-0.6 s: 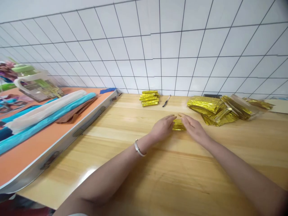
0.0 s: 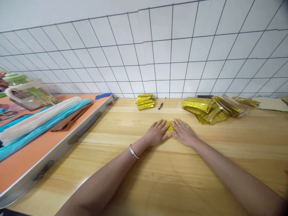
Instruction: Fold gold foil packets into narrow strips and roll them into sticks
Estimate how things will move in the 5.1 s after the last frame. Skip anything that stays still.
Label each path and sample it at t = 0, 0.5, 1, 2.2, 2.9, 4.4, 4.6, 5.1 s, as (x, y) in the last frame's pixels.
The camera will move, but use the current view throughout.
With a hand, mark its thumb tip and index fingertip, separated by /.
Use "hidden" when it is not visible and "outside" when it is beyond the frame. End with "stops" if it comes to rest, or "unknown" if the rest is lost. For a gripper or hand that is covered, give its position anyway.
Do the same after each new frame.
left hand: (170, 136)/(170, 124) (164, 127)/(165, 125) (167, 133)/(170, 130) (155, 139)/(161, 133) (154, 134)/(158, 131) (163, 139)/(166, 126) (161, 137)/(164, 126) (163, 130)/(164, 120)

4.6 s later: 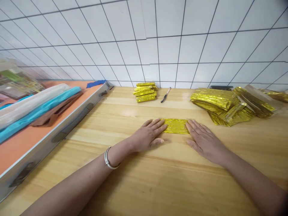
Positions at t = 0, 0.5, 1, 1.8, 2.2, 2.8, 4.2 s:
gold foil sheet: (176, 126) (176, 125) (177, 126) (178, 128) (174, 124) (171, 132) (171, 131)
left hand: (164, 141)/(168, 126) (166, 131)/(168, 118) (166, 131)/(167, 116) (164, 127)/(166, 120) (161, 131)/(163, 132) (156, 132)/(158, 134) (167, 155)/(171, 140)
right hand: (188, 141)/(186, 125) (190, 129)/(189, 117) (190, 130)/(192, 115) (195, 129)/(191, 128) (194, 135)/(188, 133) (188, 135)/(189, 140) (188, 134)/(186, 128)

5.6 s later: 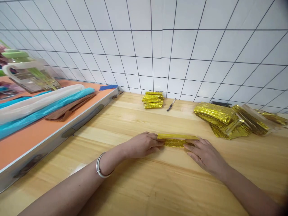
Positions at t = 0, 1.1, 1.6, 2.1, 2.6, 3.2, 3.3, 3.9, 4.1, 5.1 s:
gold foil sheet: (176, 141) (180, 147) (181, 150) (181, 149) (181, 149) (178, 149) stops
left hand: (160, 150)/(167, 148) (175, 142)/(171, 139) (178, 151)/(177, 152) (176, 153)/(183, 144) (174, 155)/(180, 142) (174, 145)/(177, 134) (173, 144)/(177, 134) (176, 151)/(180, 137) (176, 154)/(179, 137) (177, 159)/(178, 139)
right hand: (190, 154)/(183, 146) (182, 145)/(180, 138) (182, 146)/(180, 140) (182, 146)/(181, 135) (182, 146)/(180, 136) (181, 148)/(176, 145) (179, 152)/(173, 147) (176, 158)/(174, 154) (179, 153)/(172, 146) (182, 148)/(179, 139)

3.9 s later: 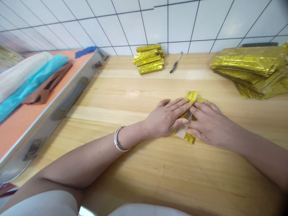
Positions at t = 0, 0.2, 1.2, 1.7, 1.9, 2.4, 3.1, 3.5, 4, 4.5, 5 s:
left hand: (188, 122)/(193, 104) (189, 126)/(191, 104) (191, 132)/(190, 107) (191, 133)/(193, 110) (189, 133)/(191, 111) (183, 128)/(195, 114) (185, 132)/(194, 112) (183, 133)/(191, 112) (186, 132)/(192, 117) (187, 132)/(196, 117) (186, 132)/(195, 118)
right hand: (188, 130)/(184, 125) (192, 124)/(182, 116) (196, 117)/(191, 107) (195, 119)/(191, 105) (194, 124)/(192, 101) (193, 132)/(193, 100) (193, 131)/(192, 102) (195, 132)/(192, 103) (194, 132)/(191, 104) (190, 131)/(189, 100) (198, 119)/(194, 99)

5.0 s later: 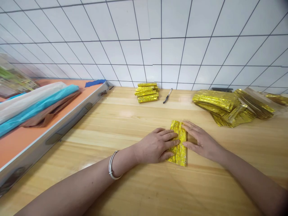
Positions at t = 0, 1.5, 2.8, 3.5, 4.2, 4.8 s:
left hand: (174, 156)/(182, 143) (176, 157)/(183, 143) (174, 156)/(183, 144) (174, 158)/(183, 145) (164, 210)/(178, 172) (177, 199)/(184, 164)
right hand: (184, 143)/(181, 126) (181, 154)/(180, 129) (183, 136)/(184, 121) (180, 144)/(174, 128) stops

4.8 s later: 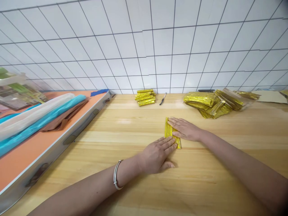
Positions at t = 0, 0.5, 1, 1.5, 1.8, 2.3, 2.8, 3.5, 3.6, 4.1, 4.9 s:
right hand: (174, 134)/(168, 122) (166, 127)/(164, 117) (165, 115)/(164, 108) (172, 131)/(168, 122) (172, 131)/(168, 122) (174, 134)/(169, 123) (177, 126)/(175, 116) (171, 129)/(166, 121) (171, 129)/(166, 121) (171, 129)/(166, 121) (170, 126)/(165, 118)

